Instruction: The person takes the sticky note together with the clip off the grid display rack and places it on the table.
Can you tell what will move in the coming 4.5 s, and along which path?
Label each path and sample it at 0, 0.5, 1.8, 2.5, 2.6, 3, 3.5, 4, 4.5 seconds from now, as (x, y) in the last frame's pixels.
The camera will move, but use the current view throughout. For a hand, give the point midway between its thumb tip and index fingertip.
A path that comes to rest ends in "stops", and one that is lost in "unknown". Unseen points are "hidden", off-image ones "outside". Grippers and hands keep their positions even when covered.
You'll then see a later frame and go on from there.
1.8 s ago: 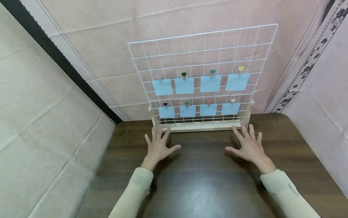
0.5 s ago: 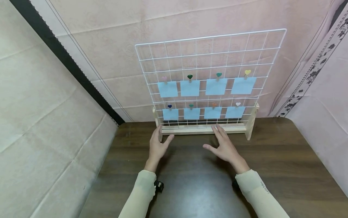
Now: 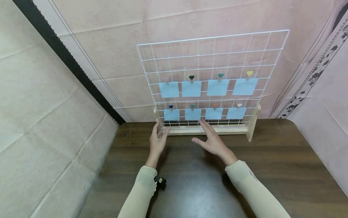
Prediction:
navy heart clip: (171, 107) (171, 107) (171, 107) (171, 107) (171, 107) (171, 108) (172, 107) (174, 106) (178, 104)
left hand: (163, 124) (163, 120) (163, 115) (166, 116) (166, 117) (165, 117) (165, 117) (164, 119) (163, 120)
right hand: (195, 129) (183, 121) (170, 108) (169, 106) (168, 106) (168, 106) (169, 106) (172, 104) (176, 102)

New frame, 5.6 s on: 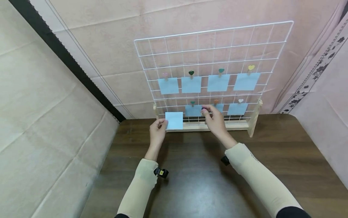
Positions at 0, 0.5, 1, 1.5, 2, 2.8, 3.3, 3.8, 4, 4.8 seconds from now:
light blue sticky note: (174, 121) (172, 125) (171, 128) (168, 132) (167, 136) (167, 142) (168, 146) (168, 147) stops
navy heart clip: (203, 110) (215, 116) (228, 123) (237, 131) (243, 137) (245, 144) stops
left hand: (166, 120) (164, 124) (162, 128) (160, 132) (159, 136) (159, 142) (160, 144) (161, 146) (160, 147) (158, 148)
right hand: (201, 107) (213, 114) (226, 121) (236, 130) (242, 133) (243, 140) (244, 143) (243, 144) (243, 143) (243, 140)

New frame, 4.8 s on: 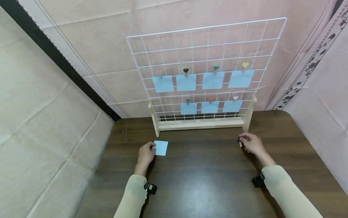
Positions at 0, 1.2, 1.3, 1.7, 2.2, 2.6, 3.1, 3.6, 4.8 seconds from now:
left hand: (154, 147) (162, 139) (163, 137) (168, 129) (169, 122) (171, 117) (173, 112) (176, 110) (181, 112)
right hand: (238, 137) (217, 130) (215, 128) (207, 123) (203, 115) (202, 110) (199, 105) (195, 100) (186, 99)

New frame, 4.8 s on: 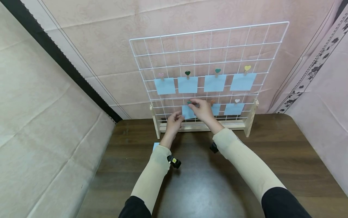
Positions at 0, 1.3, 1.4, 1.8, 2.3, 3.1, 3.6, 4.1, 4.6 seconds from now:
light blue sticky note: (189, 112) (189, 114) (189, 114) (188, 116) (187, 118) (188, 128) (185, 133) (185, 138) (185, 143)
teal heart clip: (189, 103) (191, 103) (190, 103) (192, 104) (198, 106) (206, 115) (210, 122) (212, 127) (218, 130)
left hand: (182, 113) (183, 117) (183, 118) (181, 119) (180, 122) (181, 131) (178, 135) (178, 140) (178, 145)
right hand: (187, 101) (188, 101) (188, 101) (190, 102) (195, 105) (204, 112) (207, 119) (210, 124) (216, 127)

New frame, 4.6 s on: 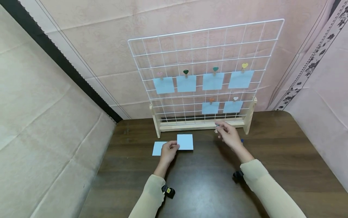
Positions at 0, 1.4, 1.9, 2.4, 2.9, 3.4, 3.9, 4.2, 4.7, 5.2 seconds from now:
light blue sticky note: (185, 142) (180, 145) (180, 147) (180, 147) (184, 147) stops
teal heart clip: (217, 128) (245, 137) (248, 142) (248, 143) (249, 143) hidden hidden hidden hidden hidden
left hand: (178, 144) (174, 147) (173, 146) (174, 146) (173, 144) (176, 142) (183, 137) (185, 131) (193, 124) (194, 114)
right hand: (215, 125) (243, 135) (246, 140) (246, 141) (246, 137) (239, 131) (232, 122) (227, 118) (223, 109) (220, 104)

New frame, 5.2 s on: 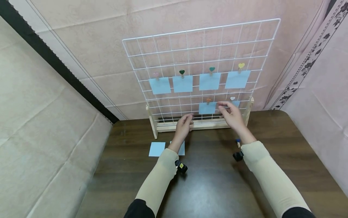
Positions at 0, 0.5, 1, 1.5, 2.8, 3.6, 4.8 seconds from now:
light blue sticky note: (207, 108) (207, 108) (207, 108) (207, 109) (199, 116) (198, 128) (197, 139)
orange heart clip: (208, 101) (208, 101) (208, 101) (209, 100) (217, 104) (226, 114) (238, 128)
left hand: (191, 115) (193, 109) (198, 110) (201, 113) (192, 121) (191, 130) (190, 141)
right hand: (217, 105) (215, 101) (210, 99) (207, 100) (214, 103) (224, 111) (237, 125)

